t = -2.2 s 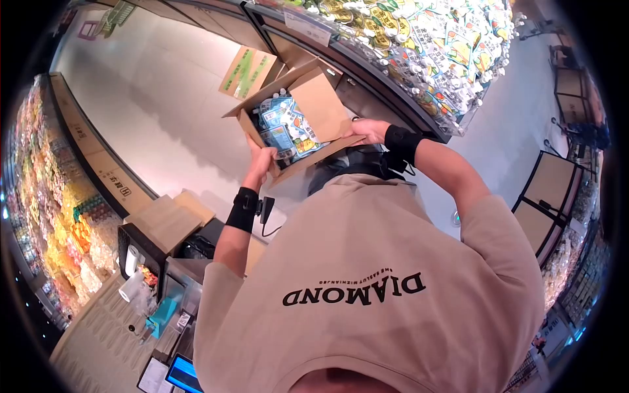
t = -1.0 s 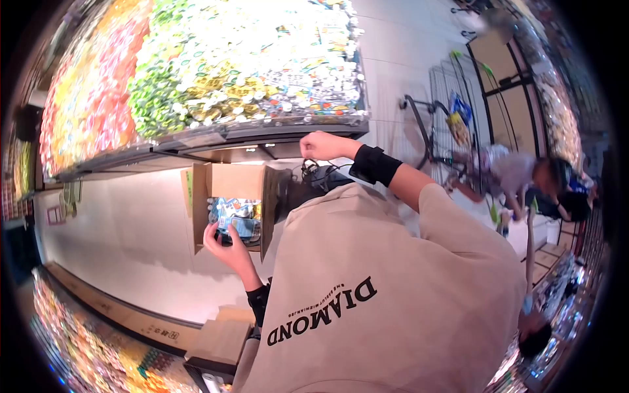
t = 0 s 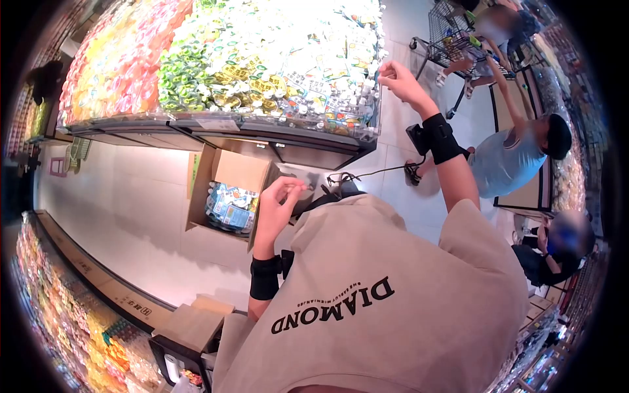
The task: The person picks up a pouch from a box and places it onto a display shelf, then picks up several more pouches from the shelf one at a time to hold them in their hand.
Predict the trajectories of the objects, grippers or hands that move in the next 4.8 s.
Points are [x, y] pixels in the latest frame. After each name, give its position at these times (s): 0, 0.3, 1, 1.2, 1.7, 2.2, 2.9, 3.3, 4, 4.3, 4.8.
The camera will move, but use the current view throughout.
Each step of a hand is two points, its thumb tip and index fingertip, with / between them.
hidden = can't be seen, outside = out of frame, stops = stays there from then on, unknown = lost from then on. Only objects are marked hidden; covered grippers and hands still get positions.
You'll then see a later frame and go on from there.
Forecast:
white and blue juice pouch: hidden [363, 47] [348, 66] [338, 88] [329, 102] hidden hidden hidden hidden hidden hidden
white and blue juice pouch: hidden hidden hidden hidden hidden [360, 23] [339, 65] [343, 92] [343, 121] [352, 116] [337, 76]
left hand: [300, 186]/[301, 183] [325, 163]/[327, 161] [331, 148]/[331, 145] [329, 137]/[324, 127] [334, 128]/[332, 126] [323, 139]/[322, 138] [337, 111]/[332, 105] [345, 109]/[346, 115] [356, 132]/[353, 138] [358, 130]/[356, 135] [335, 120]/[329, 114]
right hand: [377, 76]/[380, 72] [358, 40]/[366, 25] [350, 51]/[357, 46] [337, 81]/[342, 73] [337, 101]/[342, 96] [352, 18]/[364, 15] [335, 55]/[331, 57] [341, 86]/[332, 86] [345, 117]/[335, 105] [358, 107]/[353, 103] [337, 68]/[340, 63]

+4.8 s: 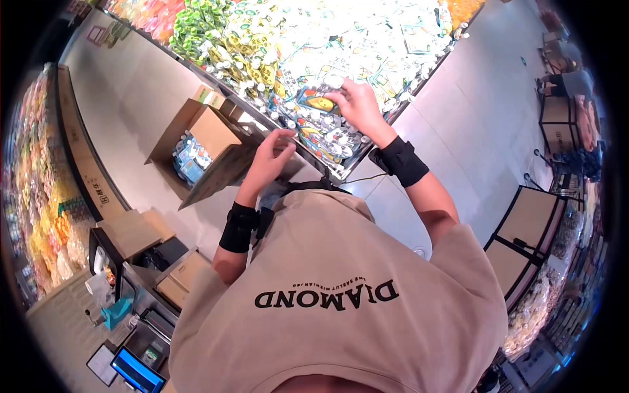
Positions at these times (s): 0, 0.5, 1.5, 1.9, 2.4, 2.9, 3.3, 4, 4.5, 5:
white and blue juice pouch: [322, 100] [311, 109] hidden hidden hidden hidden hidden hidden hidden hidden
white and blue juice pouch: hidden hidden hidden hidden hidden [447, 22] [448, 17] [462, 44] [443, 85] [397, 59]
white and blue juice pouch: hidden hidden hidden hidden hidden hidden [449, 20] [467, 50] [430, 92] [369, 140]
left hand: [294, 146]/[294, 135] [293, 139]/[295, 126] [293, 142]/[292, 141] [393, 143]/[391, 140] [434, 108]/[435, 101] [440, 73]/[437, 68] [441, 66]/[439, 63] [479, 63]/[459, 34] [438, 91]/[422, 76] [369, 130]/[356, 127]
right hand: [327, 92]/[337, 87] [318, 104]/[330, 103] [444, 104]/[441, 103] [474, 84]/[472, 82] [455, 11]/[453, 3] [447, 16]/[443, 8] [447, 10]/[447, 5] [468, 36]/[467, 26] [437, 69]/[425, 61] [403, 49]/[398, 50]

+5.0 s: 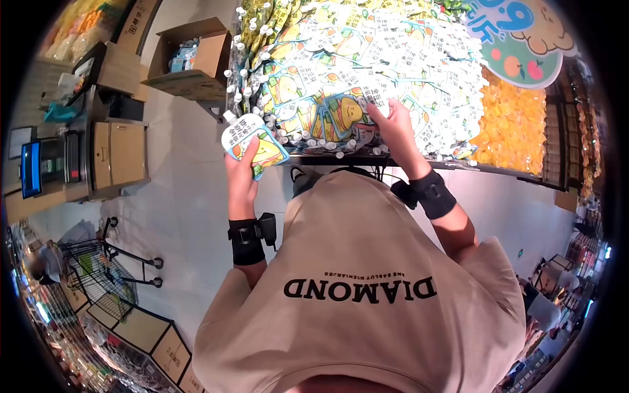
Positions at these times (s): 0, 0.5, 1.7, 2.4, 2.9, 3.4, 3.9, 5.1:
white and blue juice pouch: [354, 108] [307, 110] hidden hidden hidden hidden hidden hidden
white and blue juice pouch: hidden hidden hidden hidden [468, 151] [469, 150] [454, 129] [384, 90]
white and blue juice pouch: hidden hidden hidden hidden hidden [470, 151] [452, 134] [250, 152]
left hand: [256, 136]/[256, 127] [249, 133]/[254, 127] [297, 94]/[298, 68] [315, 104]/[302, 74] [335, 123]/[325, 101] [339, 124]/[333, 109] [434, 169]/[428, 132] [236, 153]/[265, 146]
right hand: [366, 104]/[365, 103] [305, 115]/[314, 117] [325, 79]/[328, 70] [452, 117]/[456, 106] [466, 160]/[471, 138] [468, 152]/[469, 145] [467, 117]/[463, 106] [399, 82]/[401, 80]

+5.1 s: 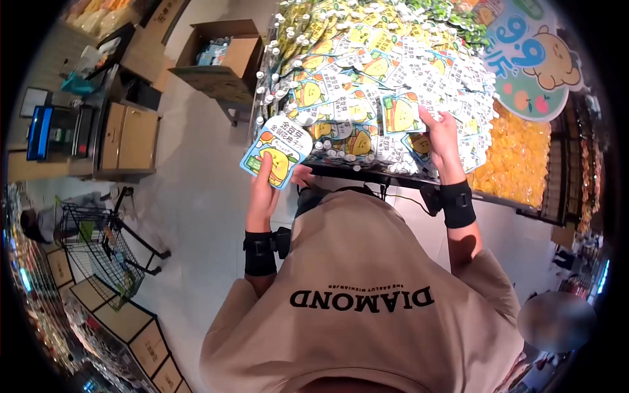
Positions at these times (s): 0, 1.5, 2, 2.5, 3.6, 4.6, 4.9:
white and blue juice pouch: hidden hidden hidden hidden [446, 193] [418, 182] [399, 174]
white and blue juice pouch: hidden hidden hidden hidden hidden [431, 179] [401, 169]
left hand: [264, 150]/[292, 148] [329, 121]/[323, 93] [330, 121]/[323, 93] [371, 130]/[374, 108] [450, 197]/[451, 181] [430, 175]/[427, 163] [409, 167]/[408, 155]
right hand: [420, 106]/[422, 104] [374, 78]/[385, 74] [363, 89]/[366, 89] [458, 131]/[467, 134] [470, 172]/[467, 167] [451, 171]/[450, 177] [458, 108]/[469, 107]

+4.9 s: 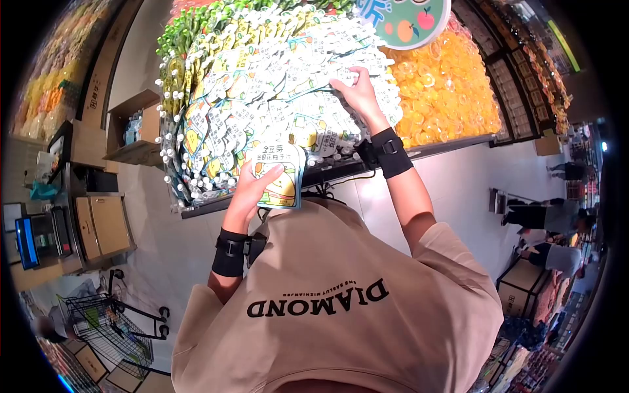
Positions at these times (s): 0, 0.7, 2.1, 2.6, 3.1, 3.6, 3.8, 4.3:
white and blue juice pouch: [277, 177] [270, 184] [181, 203] [186, 199] [197, 211] [182, 195] [184, 196] [191, 210]
white and blue juice pouch: [277, 171] [269, 177] [178, 194] [185, 193] [197, 206] [181, 192] [183, 194] [191, 204]
white and blue juice pouch: hidden hidden hidden [209, 116] [190, 166] [215, 136] [210, 143] hidden
left hand: [282, 166]/[281, 155] [268, 170]/[254, 138] [182, 202]/[186, 192] [181, 195]/[189, 188] [193, 198]/[201, 205] [175, 184]/[182, 194] [176, 189]/[183, 195] [186, 201]/[182, 172]
right hand: [331, 79]/[350, 70] [341, 67]/[345, 70] [214, 98]/[224, 83] [205, 108]/[210, 98] [187, 149]/[199, 147] [205, 120]/[217, 119] [199, 130]/[213, 128] [190, 190]/[195, 174]

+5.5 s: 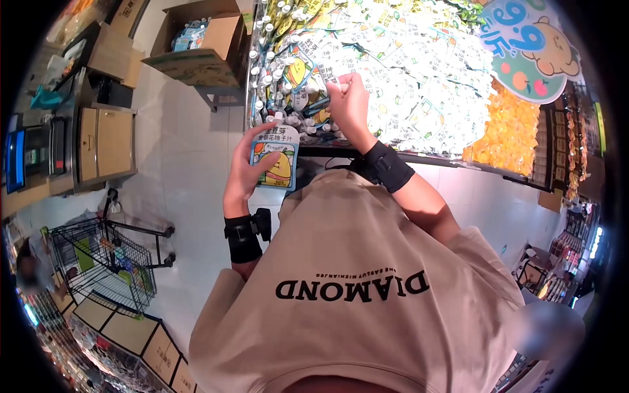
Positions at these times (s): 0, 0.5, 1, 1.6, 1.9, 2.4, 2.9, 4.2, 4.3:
white and blue juice pouch: [274, 157] [285, 153] [324, 167] [353, 101] [353, 99] hidden hidden hidden hidden
white and blue juice pouch: hidden hidden hidden hidden hidden [323, 108] [312, 116] hidden hidden
white and blue juice pouch: hidden hidden hidden hidden hidden hidden hidden [467, 129] [467, 142]
left hand: [281, 153]/[274, 123] [288, 147]/[280, 115] [336, 163]/[320, 108] [314, 131]/[316, 120] [314, 130]/[313, 119] [312, 132]/[309, 123] [311, 130]/[306, 117] [440, 135]/[451, 115] [447, 152]/[458, 123]
right hand: [331, 82]/[340, 81] [309, 86]/[324, 81] [328, 148]/[328, 145] [371, 91]/[381, 85] [366, 88]/[377, 84] [331, 98]/[341, 95] [315, 110]/[322, 107] [473, 141]/[476, 139] [476, 150]/[479, 145]

